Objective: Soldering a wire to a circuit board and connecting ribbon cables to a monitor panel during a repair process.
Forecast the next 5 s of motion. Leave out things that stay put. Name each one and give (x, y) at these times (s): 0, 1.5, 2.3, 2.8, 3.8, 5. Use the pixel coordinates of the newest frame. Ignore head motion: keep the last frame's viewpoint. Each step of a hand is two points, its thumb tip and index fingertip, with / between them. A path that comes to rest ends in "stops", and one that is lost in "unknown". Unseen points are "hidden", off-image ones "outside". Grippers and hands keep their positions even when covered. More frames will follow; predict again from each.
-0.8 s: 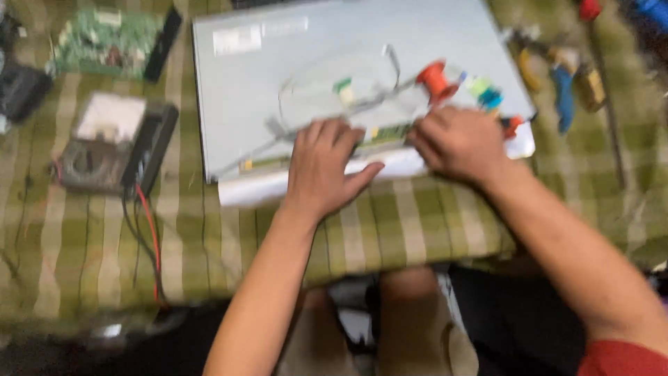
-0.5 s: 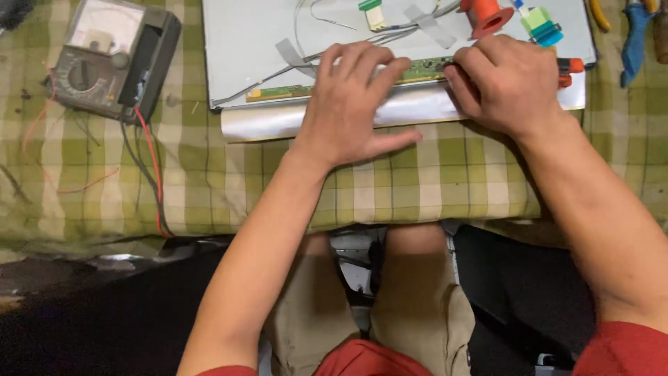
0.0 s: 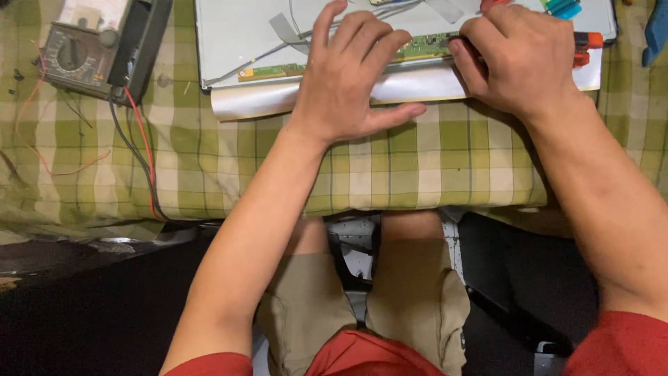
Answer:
black and orange utility knife: (580, 41) (583, 31) (586, 10) (586, 8) (585, 11) (581, 11)
left hand: (430, 104)/(405, 41) (419, 65)/outside (423, 68)/outside (424, 71)/outside stops
right hand: (456, 35)/(476, 35) (460, 39)/(458, 33) stops

